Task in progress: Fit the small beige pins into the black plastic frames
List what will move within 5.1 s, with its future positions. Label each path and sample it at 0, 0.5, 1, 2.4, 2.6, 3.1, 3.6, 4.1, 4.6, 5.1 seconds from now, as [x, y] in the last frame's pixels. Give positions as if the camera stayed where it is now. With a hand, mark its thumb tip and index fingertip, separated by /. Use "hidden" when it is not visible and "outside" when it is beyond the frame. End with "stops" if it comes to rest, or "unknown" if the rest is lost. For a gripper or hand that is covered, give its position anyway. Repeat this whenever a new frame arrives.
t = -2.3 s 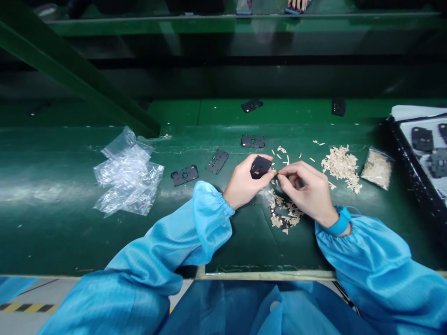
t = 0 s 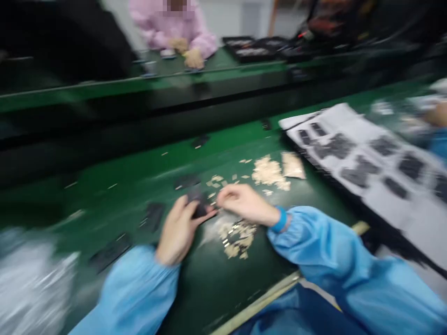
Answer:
right hand: [218, 207]/[219, 208] [224, 212]/[224, 211] [222, 213]/[223, 213] [223, 214]/[224, 212] [222, 214]/[224, 212] [226, 213]/[224, 212] [225, 213]/[224, 212] [225, 214]/[223, 212] [223, 214]/[223, 212] [220, 213]/[222, 212]

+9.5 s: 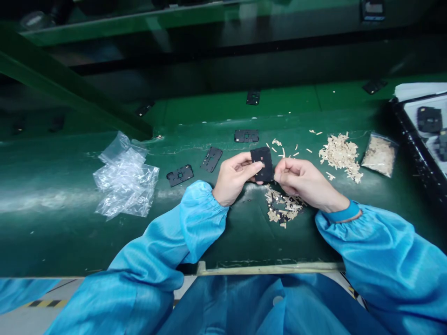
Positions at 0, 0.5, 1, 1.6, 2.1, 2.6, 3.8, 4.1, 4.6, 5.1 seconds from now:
black plastic frame: [262, 165] [261, 165] [259, 159] [261, 163] [269, 165] [262, 156] [259, 172] stops
black plastic frame: [254, 97] [254, 97] [254, 97] [268, 94] [257, 101] [219, 143] stops
left hand: [264, 164]/[263, 161] [264, 164]/[263, 161] [261, 159]/[258, 158] [260, 161]/[258, 154] [265, 166]/[262, 158] [260, 160]/[253, 155] [267, 174]/[269, 171] [264, 176]/[272, 172] [263, 174]/[270, 171] [263, 173]/[268, 171]
right hand: [272, 176]/[279, 179] [273, 179]/[276, 180] [275, 168]/[277, 175] [264, 102]/[273, 92] [258, 104]/[263, 93] [281, 142]/[280, 150] [277, 166]/[283, 170] stops

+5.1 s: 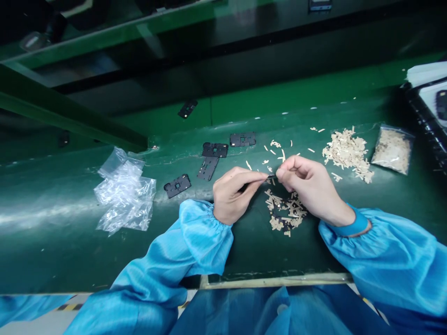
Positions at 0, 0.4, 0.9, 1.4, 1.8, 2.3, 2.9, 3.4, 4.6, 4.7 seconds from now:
black plastic frame: [258, 181] [256, 179] [257, 178] [257, 180] [257, 181] [258, 180] [254, 180] [356, 87] stops
black plastic frame: [187, 109] [187, 109] [187, 109] [187, 109] [187, 109] [187, 109] [187, 109] [187, 109] [264, 146] [260, 146]
left hand: [261, 180]/[266, 178] [261, 179]/[261, 174] [265, 176]/[258, 168] [267, 175]/[258, 170] [268, 176]/[261, 171] [270, 178]/[262, 171] [268, 175]/[262, 170] [254, 156]/[257, 161] [249, 154]/[243, 156] [249, 155]/[239, 158]
right hand: [273, 171]/[281, 177] [274, 176]/[282, 185] [275, 175]/[273, 175] [272, 173]/[274, 175] [271, 174]/[276, 175] [275, 168]/[275, 172] [267, 182]/[276, 177] [275, 163]/[274, 171] [269, 197]/[269, 193] [270, 197]/[276, 197]

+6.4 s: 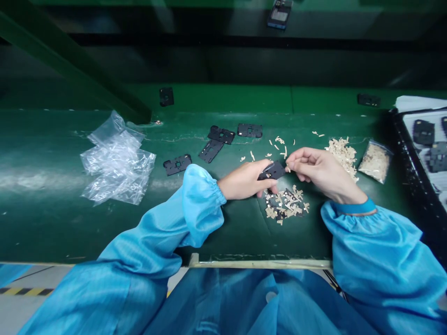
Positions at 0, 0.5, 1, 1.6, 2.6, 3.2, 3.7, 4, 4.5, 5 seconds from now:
black plastic frame: [272, 172] [265, 157] [259, 153] [259, 154] [261, 158] [256, 151] [258, 154] stops
left hand: [277, 184]/[276, 178] [277, 171]/[269, 162] [272, 160]/[265, 154] [271, 163]/[265, 155] [270, 165]/[265, 157] [266, 158]/[262, 152] [271, 162]/[266, 156] [272, 164]/[266, 158] [274, 167]/[267, 151] [276, 172]/[267, 151]
right hand: [285, 165]/[288, 165] [274, 171]/[279, 166] [270, 166]/[275, 169] [273, 165]/[276, 170] [273, 169]/[277, 172] [281, 170]/[280, 170] [280, 166]/[281, 164] [276, 169]/[274, 169] [297, 151]/[296, 153] [277, 176]/[279, 179]

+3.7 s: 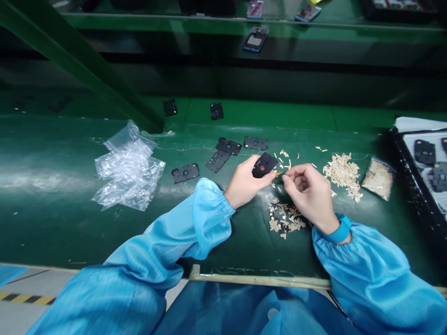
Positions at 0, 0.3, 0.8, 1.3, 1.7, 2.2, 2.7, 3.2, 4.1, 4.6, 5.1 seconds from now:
left hand: [276, 174]/[272, 168] [277, 176]/[272, 170] [279, 179]/[272, 163] [282, 185]/[273, 164] [268, 160]/[269, 162] [275, 171]/[265, 169] [275, 172]/[262, 172] [277, 172]/[261, 171] [278, 169]/[265, 169] stops
right hand: [285, 178]/[286, 177] [281, 181]/[279, 181] [301, 165]/[301, 166] [283, 188]/[284, 192] [285, 179]/[289, 180] [283, 187]/[284, 187] [282, 187]/[284, 188] [281, 186]/[283, 186] [282, 184]/[286, 184] stops

